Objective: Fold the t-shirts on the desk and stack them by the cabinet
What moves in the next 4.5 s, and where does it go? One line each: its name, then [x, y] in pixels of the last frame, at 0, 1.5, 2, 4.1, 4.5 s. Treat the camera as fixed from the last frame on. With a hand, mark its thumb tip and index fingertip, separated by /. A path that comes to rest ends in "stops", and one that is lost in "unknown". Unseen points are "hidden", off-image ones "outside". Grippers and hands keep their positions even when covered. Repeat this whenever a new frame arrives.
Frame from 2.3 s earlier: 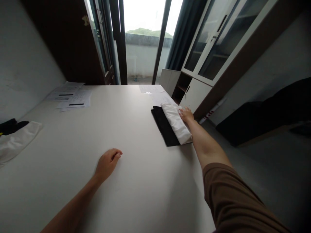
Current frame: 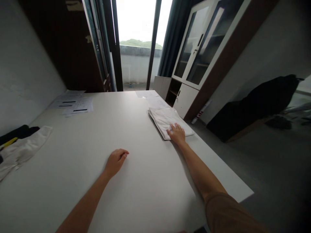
white t-shirt: [23, 149] outside [90, 157] [120, 177] [120, 176]
left hand: [126, 153]/[129, 154] [13, 176]/[12, 173] [115, 167]/[119, 154] [106, 136]/[105, 136] [92, 130]/[93, 130]
right hand: [168, 131]/[171, 125] [120, 141]/[118, 136] [122, 134]/[119, 133] [126, 131]/[127, 131] [130, 125]/[133, 127]

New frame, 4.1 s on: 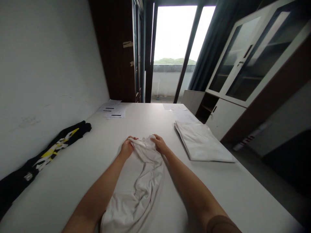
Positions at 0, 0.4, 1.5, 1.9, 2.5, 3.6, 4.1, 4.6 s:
white t-shirt: [138, 184] [138, 183] [138, 182] [138, 182] [130, 175] [144, 126] [150, 134] [141, 195]
left hand: [134, 140]/[133, 140] [124, 132]/[125, 133] [152, 145]/[149, 132] [139, 133]/[142, 130] [117, 122]/[123, 123] [68, 97]/[63, 90] outside/[18, 39] [117, 130]/[114, 131]
right hand: [151, 139]/[152, 139] [156, 134]/[158, 137] [152, 128]/[151, 128] [152, 132]/[150, 128] [148, 139]/[149, 139] [226, 89]/[236, 88] [269, 60]/[237, 74] [165, 139]/[168, 141]

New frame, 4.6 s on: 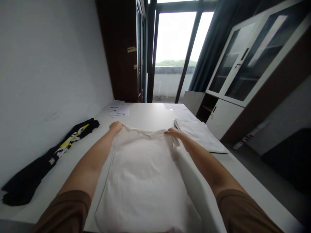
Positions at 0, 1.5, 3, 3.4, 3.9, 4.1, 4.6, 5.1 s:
white t-shirt: [145, 178] [147, 168] [141, 167] [141, 163] [141, 162] [142, 162] [143, 161] [145, 166]
left hand: [124, 125]/[121, 126] [141, 130]/[140, 128] [132, 149]/[133, 141] [158, 177]/[163, 167] [171, 190]/[175, 173] [175, 197]/[180, 180] [166, 178]/[169, 166] [126, 130]/[126, 128]
right hand: [165, 133]/[168, 134] [155, 130]/[155, 128] [172, 131]/[170, 128] [163, 128]/[162, 127] [151, 130]/[151, 126] [151, 129]/[152, 125] [155, 127]/[156, 124] [165, 133]/[165, 130]

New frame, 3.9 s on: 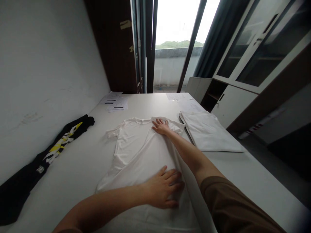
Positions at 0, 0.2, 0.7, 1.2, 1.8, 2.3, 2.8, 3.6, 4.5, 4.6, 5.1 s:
white t-shirt: [143, 167] [144, 167] [145, 165] [148, 168] [146, 164] [140, 161] [140, 158] [145, 156] stops
left hand: [181, 209]/[185, 185] [188, 219]/[193, 194] [175, 192]/[177, 175] [124, 128]/[124, 125] [120, 125]/[116, 122] [115, 125]/[113, 121] [128, 127]/[127, 123] [145, 121]/[146, 119] [135, 120]/[134, 116] [134, 120]/[132, 116] [132, 120]/[129, 116]
right hand: [153, 127]/[153, 122] [153, 126]/[154, 121] [157, 123]/[158, 119] [169, 130]/[169, 125] [168, 128]/[167, 125] [164, 129]/[164, 124] [161, 124]/[161, 120] [152, 119]/[151, 115] [149, 122]/[151, 117] [149, 122]/[151, 117] [154, 122]/[154, 117]

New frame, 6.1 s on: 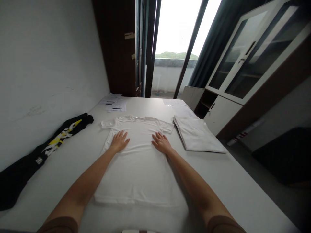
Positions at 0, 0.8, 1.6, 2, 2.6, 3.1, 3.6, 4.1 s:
white t-shirt: [138, 157] [136, 157] [134, 156] [135, 157] stops
left hand: [129, 139]/[127, 133] [124, 162]/[124, 151] [98, 174]/[96, 167] [97, 182]/[95, 180] [88, 185]/[85, 185] [127, 182]/[130, 166] [116, 184]/[118, 167] [120, 150]/[118, 142]
right hand: [153, 142]/[153, 135] [147, 155]/[148, 145] [157, 168]/[156, 156] [157, 168]/[156, 156] [150, 174]/[149, 160] [146, 183]/[145, 165] [149, 182]/[148, 165] [148, 156]/[150, 146]

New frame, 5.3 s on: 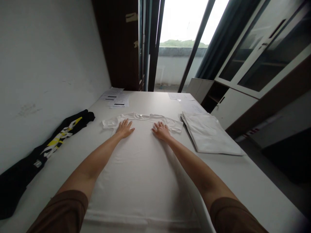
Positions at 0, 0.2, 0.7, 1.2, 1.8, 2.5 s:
white t-shirt: [140, 162] [141, 161] [142, 160] [142, 155] stops
left hand: [134, 128]/[131, 122] [136, 126]/[134, 120] [137, 123]/[134, 118] [133, 121]/[131, 116] [140, 126]/[139, 121] [138, 138]/[135, 130]

